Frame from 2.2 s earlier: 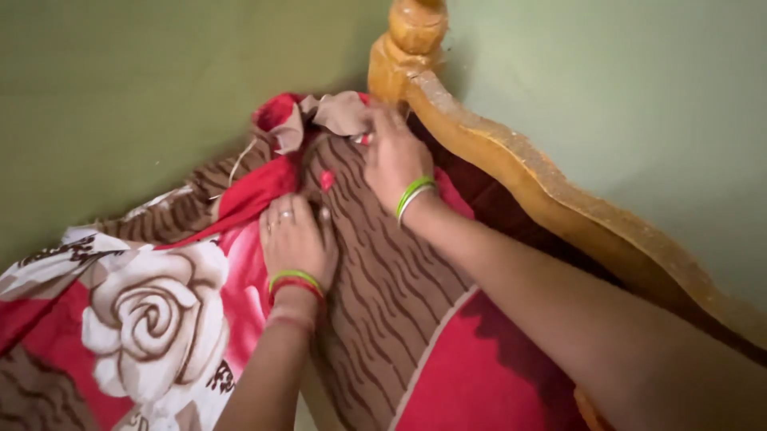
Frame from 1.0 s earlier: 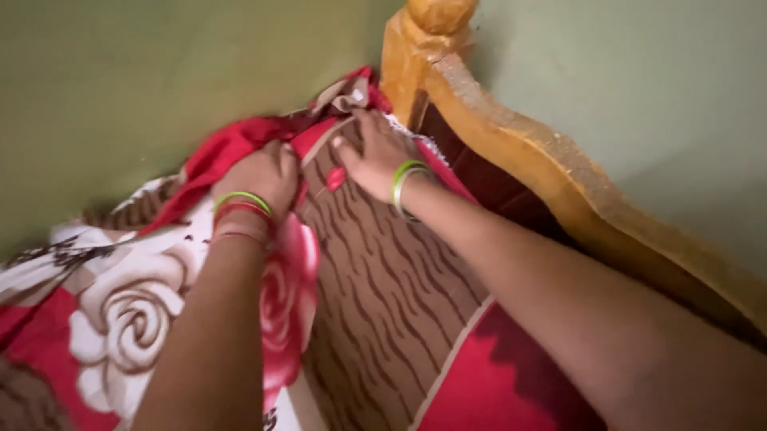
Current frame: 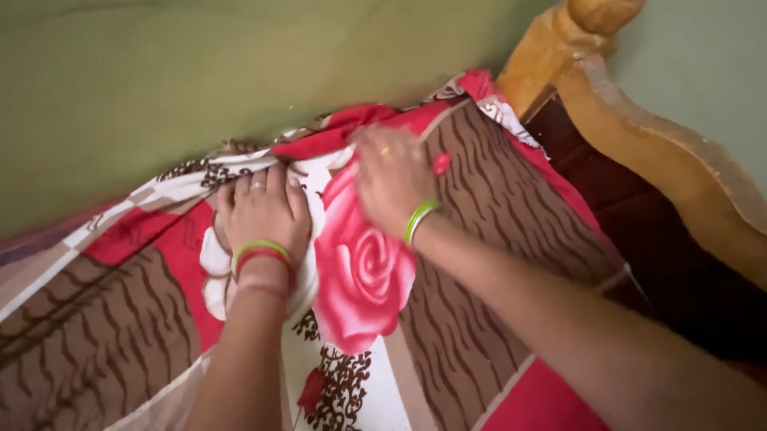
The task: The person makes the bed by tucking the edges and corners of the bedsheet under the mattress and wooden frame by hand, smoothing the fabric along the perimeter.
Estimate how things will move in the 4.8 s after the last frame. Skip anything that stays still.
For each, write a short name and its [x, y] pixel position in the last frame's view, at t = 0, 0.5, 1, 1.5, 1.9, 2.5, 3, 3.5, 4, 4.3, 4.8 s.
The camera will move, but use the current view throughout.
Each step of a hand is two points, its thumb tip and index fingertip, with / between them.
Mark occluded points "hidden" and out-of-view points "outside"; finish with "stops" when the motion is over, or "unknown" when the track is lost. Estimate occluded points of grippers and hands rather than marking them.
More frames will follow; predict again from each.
red, brown and white floral bedsheet: [336, 287] [307, 295] [317, 289] [323, 296] [337, 310] [309, 313] [255, 348] [219, 344] [212, 333] [210, 320] [187, 320]
left hand: [290, 181]/[275, 165] [275, 162]/[268, 169] [267, 151]/[258, 163] [271, 176]/[250, 152] [294, 212]/[245, 195] [274, 206]/[237, 170] [42, 278]/outside outside [79, 270]/[53, 259] [59, 235]/[45, 217] [56, 215]/[53, 216]
right hand: [367, 161]/[371, 133] [287, 165]/[305, 164] [283, 159]/[302, 151] [285, 170]/[301, 140] [333, 138]/[401, 153] [327, 174]/[326, 128] [107, 313]/[104, 275] [110, 321]/[89, 280] [88, 260]/[105, 194] [81, 254]/[123, 200] [89, 249]/[124, 195]

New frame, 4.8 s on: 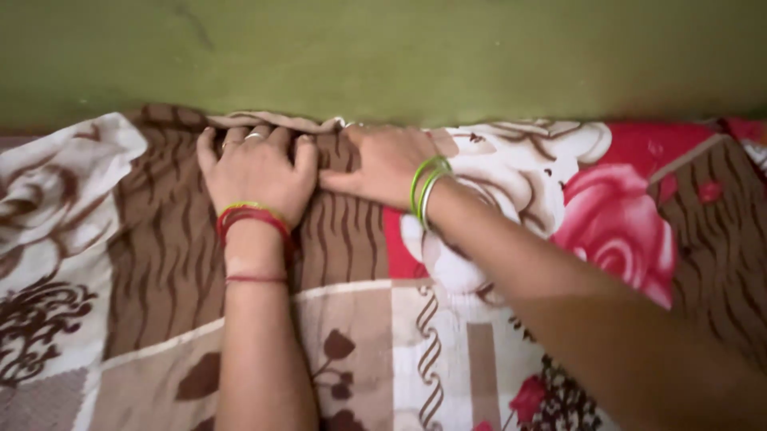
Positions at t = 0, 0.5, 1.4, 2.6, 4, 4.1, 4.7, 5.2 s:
red, brown and white floral bedsheet: [378, 285] [366, 278] [371, 284] [190, 340] [155, 360] stops
left hand: [303, 135]/[285, 135] [280, 123]/[275, 120] [275, 119]/[270, 120] [65, 209]/[28, 173] [55, 194]/[3, 161] [55, 195]/[9, 164] [48, 196]/outside [54, 194]/outside
right hand: [321, 180]/[354, 136] [319, 193]/[358, 159] [305, 197]/[317, 143] [100, 212]/[64, 164] [55, 188]/[36, 142] [51, 186]/[31, 141] [51, 191]/[24, 148] [57, 186]/[32, 139]

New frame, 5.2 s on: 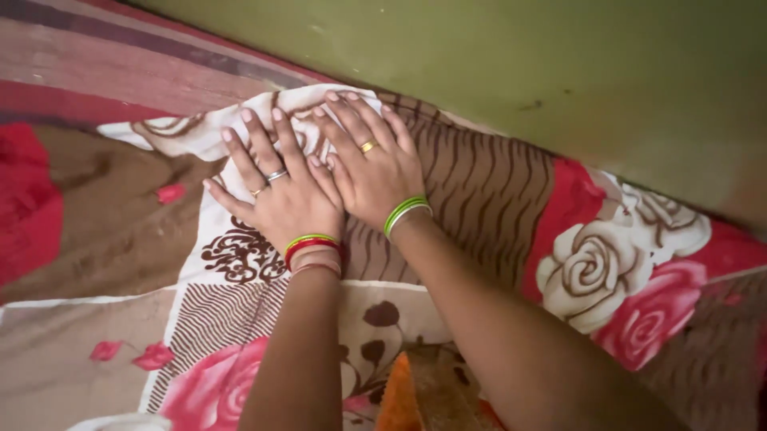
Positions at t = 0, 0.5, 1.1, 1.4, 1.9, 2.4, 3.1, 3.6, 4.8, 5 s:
red, brown and white floral bedsheet: [342, 287] [342, 287] [347, 312] [345, 317] [322, 304] [326, 277] [318, 277] [323, 275] [336, 272] [327, 282]
left hand: [314, 154]/[275, 109] [320, 154]/[276, 105] [275, 191]/[237, 134] [212, 184]/[206, 163] [140, 60]/[151, 45] [174, 67]/[144, 28] [114, 39]/[63, 9] [230, 117]/[218, 55] [223, 158]/[208, 66] [214, 154]/[205, 80]
right hand: [330, 159]/[320, 109] [335, 157]/[327, 112] [305, 226]/[308, 177] [263, 211]/[260, 183] [254, 141]/[265, 118] [252, 129]/[295, 87] [250, 123]/[277, 91] [245, 139]/[277, 108] [241, 158]/[310, 107] [223, 171]/[303, 139]

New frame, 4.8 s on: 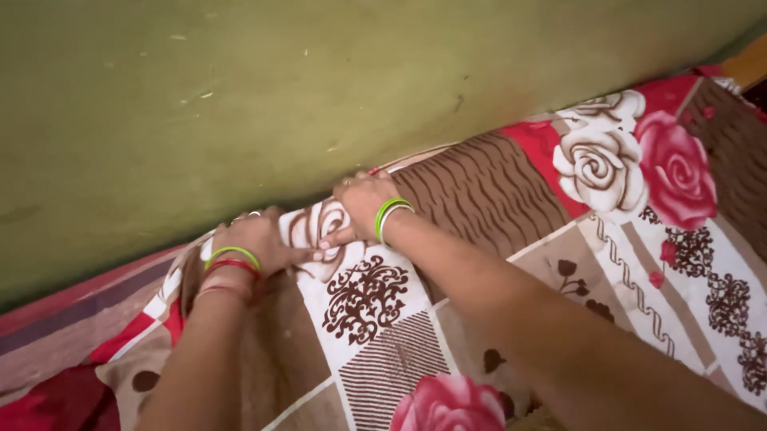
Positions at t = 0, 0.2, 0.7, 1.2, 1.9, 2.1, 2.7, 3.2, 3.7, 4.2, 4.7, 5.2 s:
red, brown and white floral bedsheet: [437, 287] [437, 295] [407, 313] [300, 374] [222, 375] [235, 362] [223, 371] [217, 384] [222, 402] stops
left hand: [317, 255]/[276, 217] [312, 251]/[277, 227] [309, 240]/[271, 217] [155, 356]/[125, 326] outside [34, 281]/[24, 281] [124, 314]/[87, 289] [118, 313]/[77, 283] [123, 313]/[94, 283] [120, 310]/[92, 280] [113, 311]/[82, 283] [106, 319]/[78, 291]
right hand: [327, 246]/[345, 193] [327, 247]/[354, 211] [315, 234]/[343, 186] [158, 331]/[141, 308] [131, 296]/[138, 247] [143, 309]/[150, 238] [136, 315]/[153, 252] [127, 310]/[173, 271] [144, 350]/[129, 306] [147, 348]/[127, 303] [145, 348]/[128, 301] [125, 349]/[113, 300]

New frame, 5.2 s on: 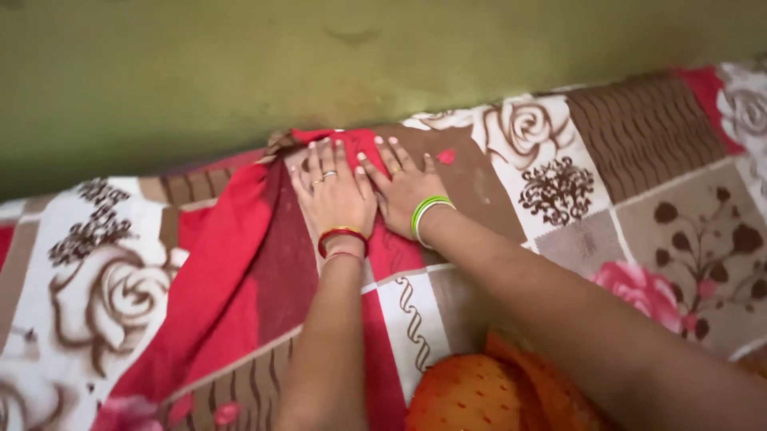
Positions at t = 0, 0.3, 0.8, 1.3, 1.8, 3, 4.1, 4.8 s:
red, brown and white floral bedsheet: [407, 269] [366, 288] [344, 287] [337, 294] [303, 264] [273, 281] [194, 312] [201, 311]
left hand: [358, 170]/[336, 143] [236, 206]/[222, 177] [194, 221]/[182, 181] [170, 204]/[160, 194] [85, 146]/[67, 135] [140, 166]/[139, 169] outside [30, 196]/outside
right hand: [376, 196]/[363, 156] [305, 215]/[287, 180] [286, 254]/[241, 191] [285, 257]/[243, 196] [216, 224]/[211, 156] [181, 259]/[177, 198] [144, 275]/[68, 231] [139, 276]/[63, 229]

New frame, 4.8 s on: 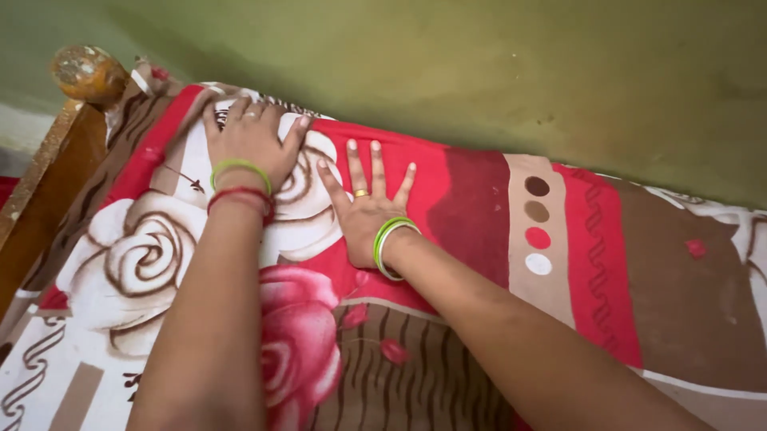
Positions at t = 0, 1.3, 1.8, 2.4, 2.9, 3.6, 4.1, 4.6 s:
red, brown and white floral bedsheet: [383, 287] [358, 280] [350, 265] [351, 271] [350, 268] [357, 287] stops
left hand: [304, 120]/[275, 104] [187, 115]/[163, 110] [102, 66]/[75, 67] [142, 68]/[135, 75] [186, 81]/[170, 90] [212, 140]/[192, 112] [212, 142]/[195, 106] [208, 252]/[182, 210]
right hand: [351, 229]/[321, 160] [241, 186]/[249, 125] [210, 185]/[214, 135] [204, 190]/[209, 141] [201, 189]/[209, 140] [233, 184]/[221, 140] [238, 191]/[227, 144] [226, 278]/[237, 219]

